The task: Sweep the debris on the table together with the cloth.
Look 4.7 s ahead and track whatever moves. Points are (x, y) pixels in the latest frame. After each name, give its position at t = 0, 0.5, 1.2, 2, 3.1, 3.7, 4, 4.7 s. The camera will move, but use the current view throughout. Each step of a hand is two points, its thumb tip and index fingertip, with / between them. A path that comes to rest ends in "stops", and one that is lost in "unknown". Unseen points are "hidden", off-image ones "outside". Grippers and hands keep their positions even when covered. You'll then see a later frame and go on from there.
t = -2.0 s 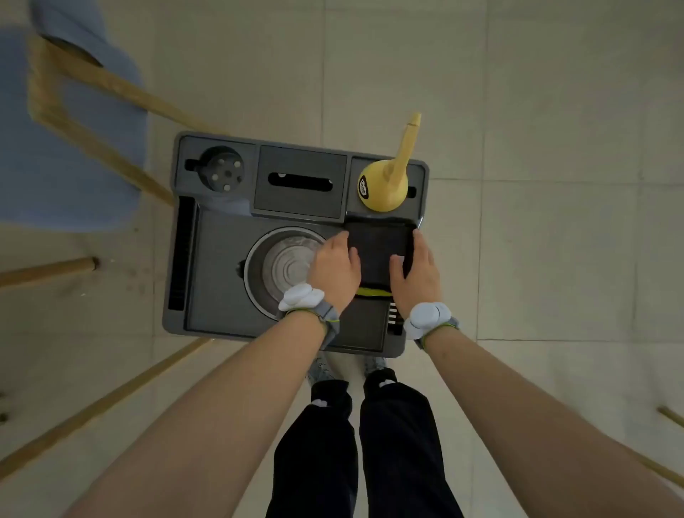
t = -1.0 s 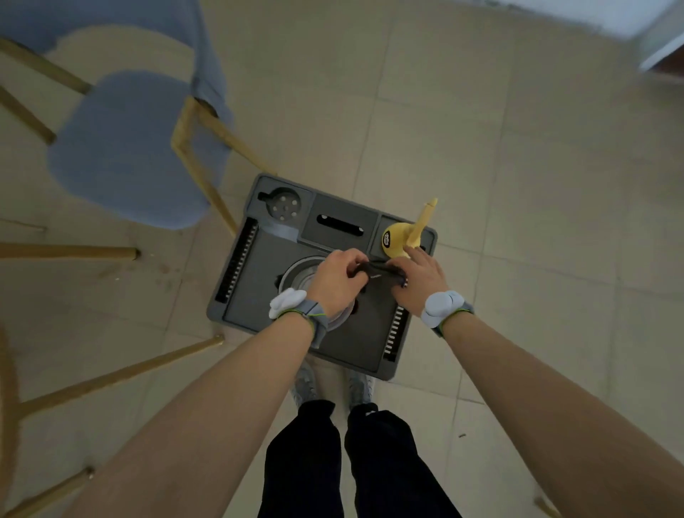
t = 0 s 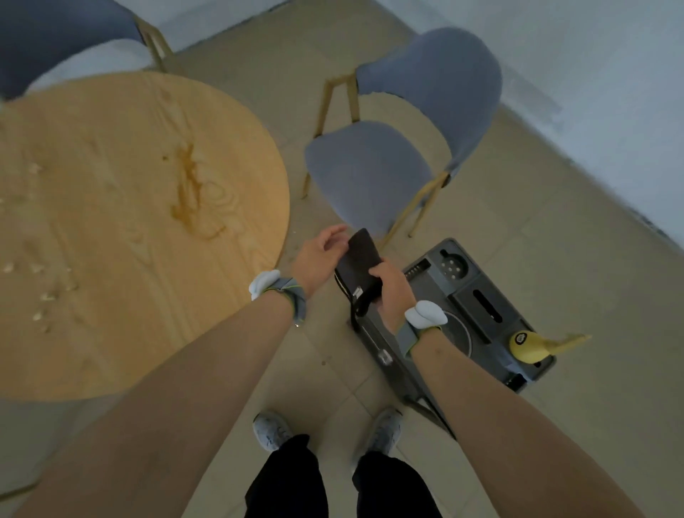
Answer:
dark gray and yellow cloth: (358, 267) (204, 245) (75, 177) (18, 143) outside (24, 297) (32, 310) (22, 263)
pale crumb debris: (37, 278) (37, 278) (37, 278) (37, 278) (38, 301) (24, 329) (28, 342) (41, 327)
left hand: (345, 248)/(349, 232) (117, 231)/(133, 216) outside outside outside outside outside outside
right hand: (366, 272)/(364, 264) (233, 227)/(216, 226) (71, 160)/(76, 170) outside/(28, 156) outside (28, 318)/(13, 307) (28, 332)/(25, 316) (19, 257)/(16, 260)

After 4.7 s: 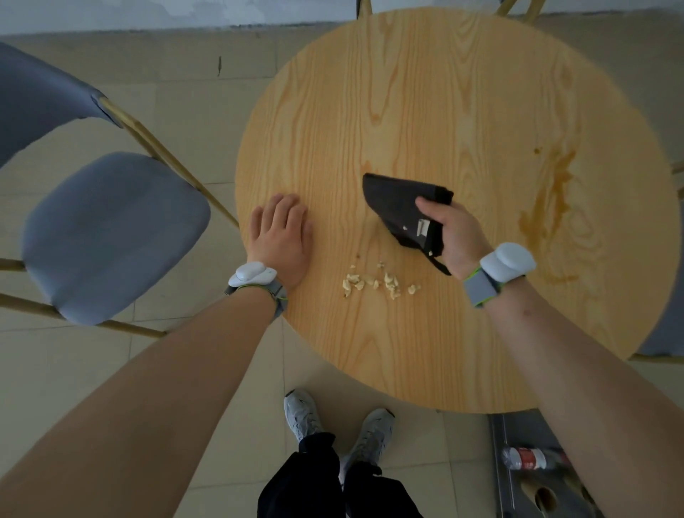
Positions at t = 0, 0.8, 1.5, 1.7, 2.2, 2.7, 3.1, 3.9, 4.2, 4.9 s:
dark gray and yellow cloth: (408, 208) (387, 265) (416, 202) (389, 211) (385, 270) (411, 190) (354, 255) (436, 279) (586, 375) outside
pale crumb debris: (377, 283) (361, 286) (356, 284) (356, 284) (356, 290) (358, 290) (358, 291) (358, 310) stops
left hand: (306, 223)/(299, 212) (306, 222)/(299, 213) (304, 221)/(299, 213) (305, 220)/(300, 213) (305, 221)/(300, 213) (305, 221)/(300, 212) (302, 220)/(299, 211) (384, 217)/(390, 203) (545, 312)/(547, 286) outside
right hand: (413, 201)/(404, 200) (387, 271)/(389, 258) (415, 194)/(414, 188) (380, 210)/(378, 208) (394, 262)/(386, 259) (408, 188)/(407, 186) (358, 264)/(347, 251) (445, 267)/(433, 266) (603, 368)/(590, 353) outside

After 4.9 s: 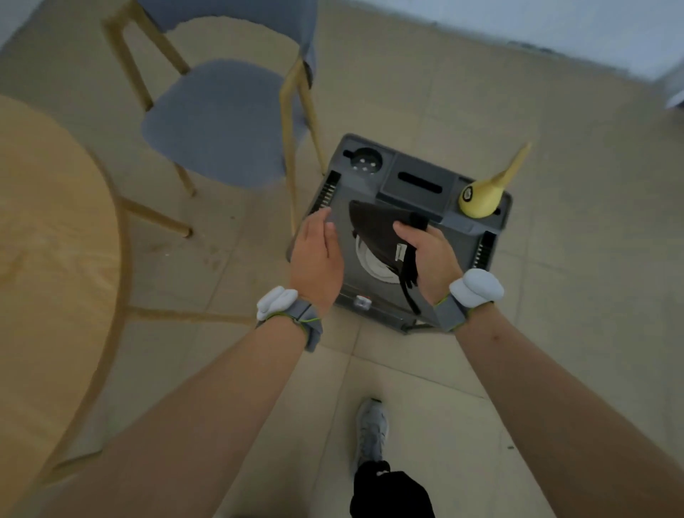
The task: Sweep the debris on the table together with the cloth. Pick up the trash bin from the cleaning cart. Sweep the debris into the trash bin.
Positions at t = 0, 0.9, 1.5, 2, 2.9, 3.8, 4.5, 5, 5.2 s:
dark gray and yellow cloth: (386, 234) (449, 254) (452, 243) (425, 211) (102, 340) outside outside outside outside
round metal trash bin: (382, 254) (397, 246) (396, 243) (372, 239) (175, 423) outside outside outside outside
left hand: (327, 223)/(325, 209) (364, 238)/(362, 244) (365, 233)/(364, 230) (334, 247)/(341, 234) (144, 446)/(146, 439) outside outside outside outside
right hand: (393, 226)/(381, 220) (454, 241)/(443, 241) (458, 235)/(449, 232) (435, 201)/(421, 198) (75, 332)/(96, 315) outside outside outside outside

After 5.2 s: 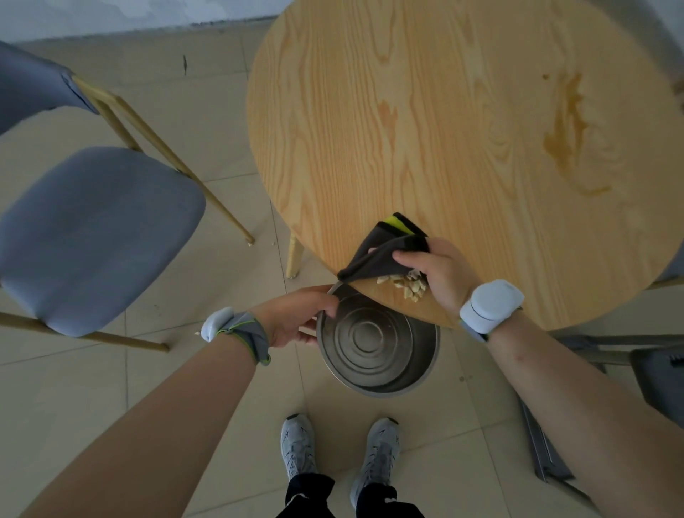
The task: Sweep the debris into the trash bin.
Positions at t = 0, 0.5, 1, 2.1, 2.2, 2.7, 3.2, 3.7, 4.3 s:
dark gray and yellow cloth: (385, 249) (432, 221) (401, 277) (395, 299) (398, 301) (474, 203) (429, 292) (454, 327) (600, 405)
round metal trash bin: (377, 339) (406, 346) (396, 343) (389, 341) (389, 341) (411, 346) (416, 351) (425, 363) (526, 429)
pale crumb debris: (406, 284) (405, 282) (402, 314) (379, 337) (379, 335) (399, 341) (406, 341) (412, 354) (520, 419)
left hand: (336, 319)/(351, 299) (366, 326)/(377, 312) (355, 322)/(365, 306) (346, 320)/(361, 304) (347, 318)/(361, 303) (369, 323)/(378, 314) (375, 326)/(385, 312) (389, 332)/(396, 327) (497, 395)/(513, 380)
right hand: (395, 251)/(379, 250) (439, 220)/(424, 219) (408, 292)/(389, 267) (405, 310)/(385, 296) (411, 304)/(395, 293) (484, 197)/(467, 187) (442, 297)/(419, 283) (473, 317)/(451, 303) (661, 409)/(587, 372)

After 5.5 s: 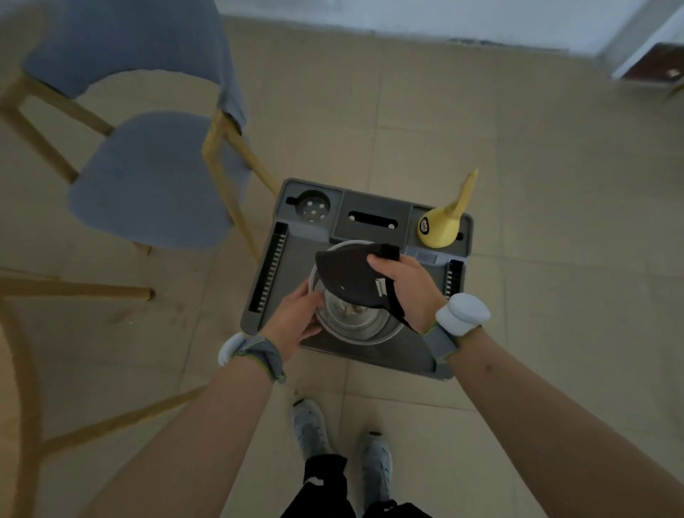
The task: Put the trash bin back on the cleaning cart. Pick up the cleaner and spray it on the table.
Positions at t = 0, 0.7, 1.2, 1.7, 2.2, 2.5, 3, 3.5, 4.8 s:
dark gray and yellow cloth: (358, 274) (362, 254) (380, 253) (404, 256) (449, 262) (493, 266) (526, 259) (535, 226) outside
yellow spray bottle: (442, 223) (442, 223) (442, 223) (442, 223) (442, 223) (442, 223) (446, 221) (454, 221) outside
pale crumb debris: (349, 309) (353, 298) (351, 296) (354, 295) (355, 298) stops
left hand: (324, 302)/(331, 278) (335, 286)/(338, 267) (331, 291)/(332, 277) (337, 289)/(328, 289) (394, 257)/(364, 228) (455, 238)/(431, 196) (473, 198)/(466, 177) (478, 188)/(483, 170) unknown
right hand: (369, 259)/(357, 258) (369, 243)/(359, 242) (385, 239)/(376, 241) (413, 244)/(403, 242) (460, 250)/(450, 249) (506, 253)/(494, 251) (538, 248)/(531, 243) (550, 212)/(539, 209) unknown

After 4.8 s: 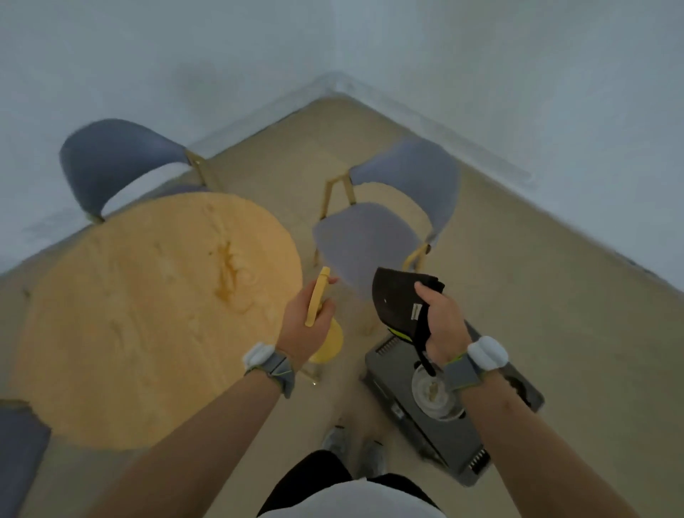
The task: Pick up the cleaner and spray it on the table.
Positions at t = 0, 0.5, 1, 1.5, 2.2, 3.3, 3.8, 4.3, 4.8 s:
dark gray and yellow cloth: (403, 302) (306, 283) (267, 269) (271, 253) (276, 240) (240, 246) (227, 257) (204, 262) (195, 261)
yellow spray bottle: (324, 329) (220, 370) (206, 372) (209, 355) (209, 327) (169, 359) (176, 394) (143, 416) (102, 397)
left hand: (330, 298)/(337, 281) (216, 333)/(220, 319) (203, 326)/(198, 334) (204, 310)/(206, 314) (201, 292)/(201, 297) (149, 313)/(152, 319) (154, 349)/(160, 359) (119, 371)/(115, 374) (71, 356)/(72, 361)
right hand: (415, 282)/(405, 284) (303, 261)/(306, 266) (271, 252)/(263, 254) (275, 236)/(269, 236) (278, 222)/(274, 221) (238, 228)/(237, 234) (226, 240)/(225, 244) (203, 244)/(201, 248) (195, 243)/(190, 247)

